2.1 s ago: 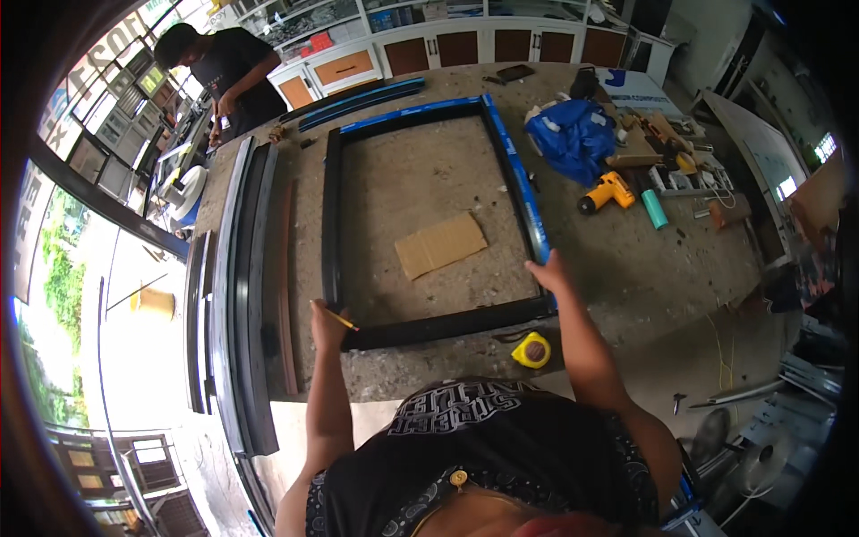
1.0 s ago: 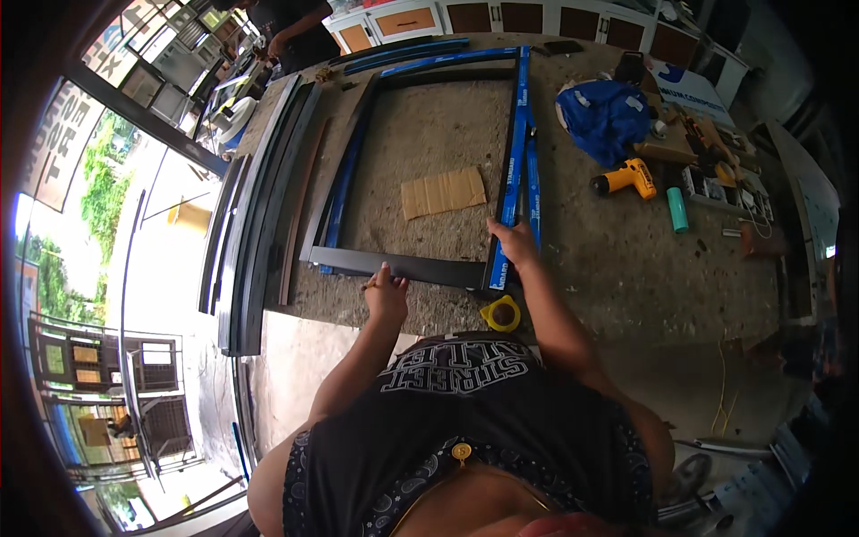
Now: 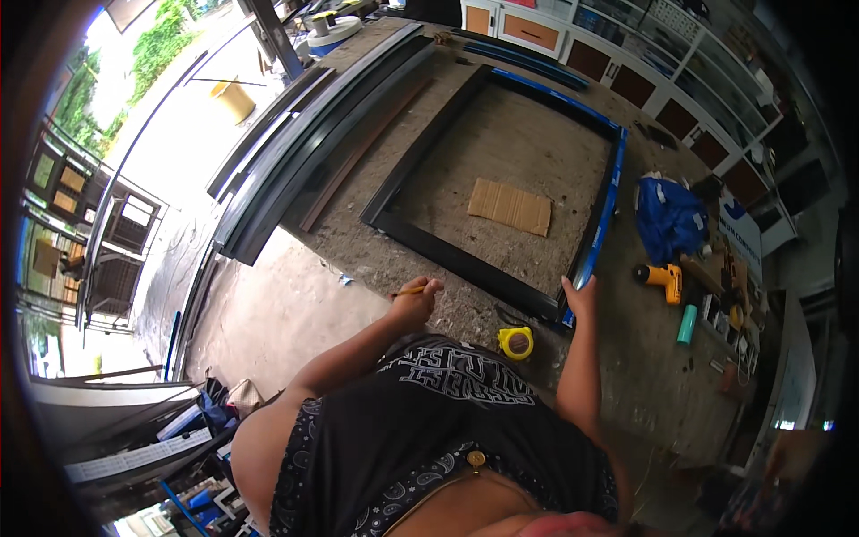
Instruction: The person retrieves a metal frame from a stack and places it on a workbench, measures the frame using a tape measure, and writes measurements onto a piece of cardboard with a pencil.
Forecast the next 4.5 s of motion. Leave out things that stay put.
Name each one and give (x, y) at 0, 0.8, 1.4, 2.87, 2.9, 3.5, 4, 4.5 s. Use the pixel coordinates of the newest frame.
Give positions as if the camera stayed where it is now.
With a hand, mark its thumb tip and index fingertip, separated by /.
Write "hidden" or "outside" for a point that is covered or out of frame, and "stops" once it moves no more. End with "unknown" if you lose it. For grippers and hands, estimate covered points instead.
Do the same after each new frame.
black metal window frame with blue tape: (503, 188) (517, 187) (511, 220) (500, 230) (501, 228) (503, 220) stops
yellow tape measure: (515, 342) (516, 336) (452, 339) (493, 354) (491, 354) (406, 290) (433, 373) (444, 414)
yellow pencil: (409, 290) (392, 192) (372, 224) (361, 246) (360, 245) (393, 268) (385, 209) (406, 95)
left hand: (436, 281)/(440, 289) (402, 208)/(391, 185) (380, 239)/(370, 213) (372, 257)/(360, 230) (372, 256)/(360, 228) (417, 274)/(418, 271) (385, 232)/(391, 219) (430, 97)/(430, 99)
right hand: (563, 278)/(591, 274) (500, 332)/(539, 332) (487, 354)/(481, 330) (505, 362)/(507, 347) (505, 362)/(505, 346) (406, 276)/(410, 276) (426, 349)/(440, 349) (450, 393)/(446, 401)

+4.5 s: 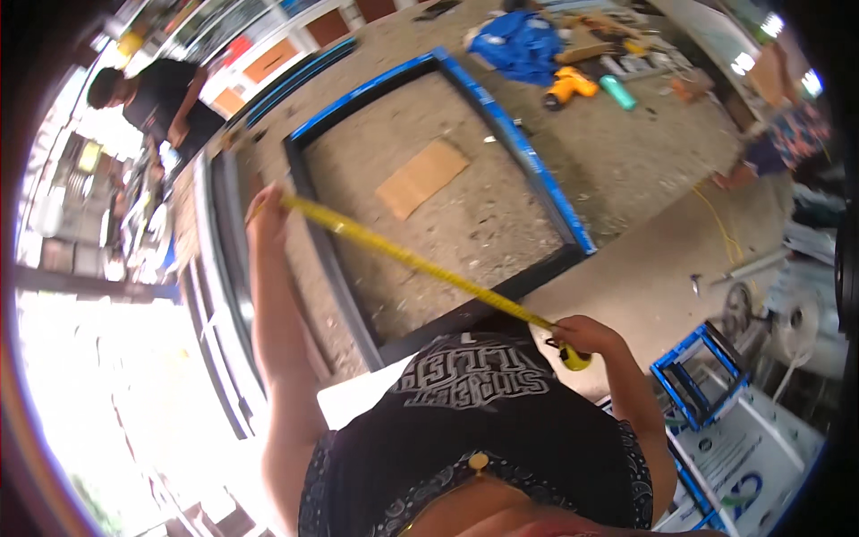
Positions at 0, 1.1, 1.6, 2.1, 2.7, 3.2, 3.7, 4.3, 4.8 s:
yellow tape measure: (573, 353) (544, 279) (549, 275) (576, 313) (572, 336) (574, 321) (583, 316) (580, 320) (595, 268)
yellow pencil: (258, 209) (406, 67) (407, 65) (407, 63) (401, 53) (397, 46) (400, 48) (418, 81) (444, 133)
left hand: (274, 189)/(276, 189) (417, 61)/(411, 63) (419, 59)/(413, 62) (416, 60)/(411, 62) (410, 64)/(398, 65) (403, 56)/(392, 62) (402, 51)/(392, 56) (401, 58)/(398, 55) (443, 109)/(451, 115)
right hand: (555, 336)/(560, 343) (538, 247)/(536, 265) (545, 240)/(540, 260) (568, 293)/(558, 289) (567, 299)/(558, 305) (569, 277)/(559, 293) (570, 276)/(561, 292) (572, 282)/(565, 298) (586, 226)/(591, 210)

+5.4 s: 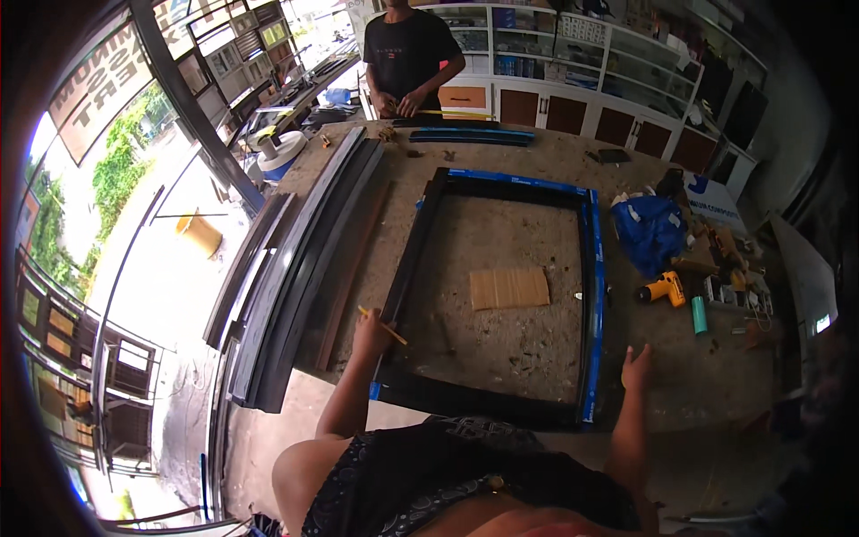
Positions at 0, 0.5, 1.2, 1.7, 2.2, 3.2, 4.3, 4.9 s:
yellow tape measure: (613, 404) (633, 373) stops
yellow pencil: (383, 325) (390, 344) (402, 344) (453, 262) (458, 260) (453, 273) stops
left hand: (394, 322)/(381, 314) (401, 346)/(382, 326) (421, 327)/(422, 324) (472, 259)/(472, 269) (484, 263)/(479, 266) (481, 275)/(468, 276) stops
right hand: (625, 348)/(643, 343) (585, 376)/(609, 357) (522, 295)/(556, 286) (522, 298)/(558, 289) (523, 299)/(550, 286) stops

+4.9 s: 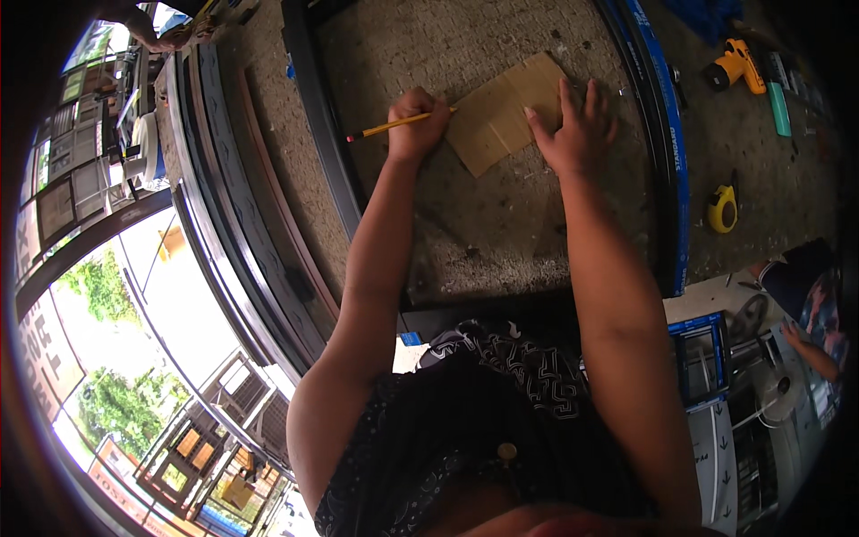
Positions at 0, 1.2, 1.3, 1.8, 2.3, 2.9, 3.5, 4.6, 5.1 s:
yellow pencil: (400, 122) (405, 121) (401, 121) (404, 122) (405, 119) (409, 118) (395, 111) (414, 181) (424, 188)
left hand: (442, 101)/(428, 114) (449, 99)/(433, 111) (448, 99)/(432, 111) (448, 99)/(433, 111) (449, 98)/(433, 111) (452, 99)/(437, 113) (436, 87)/(425, 97) (483, 295)/(483, 268) (586, 354)/(640, 322)

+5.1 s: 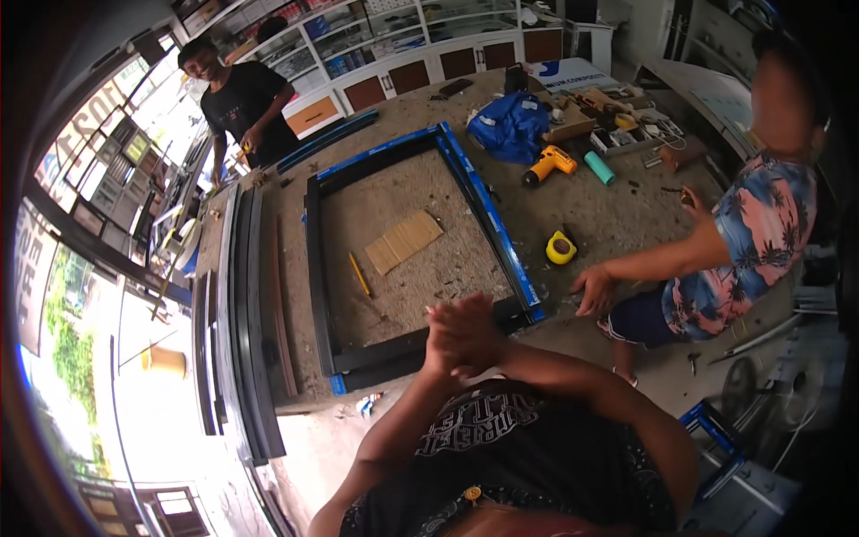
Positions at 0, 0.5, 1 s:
left hand: (432, 308)/(474, 293) (482, 400)/(494, 381) (349, 351)/(335, 346)
right hand: (446, 358)/(429, 335) (485, 350)/(479, 323) (463, 355)/(449, 324)

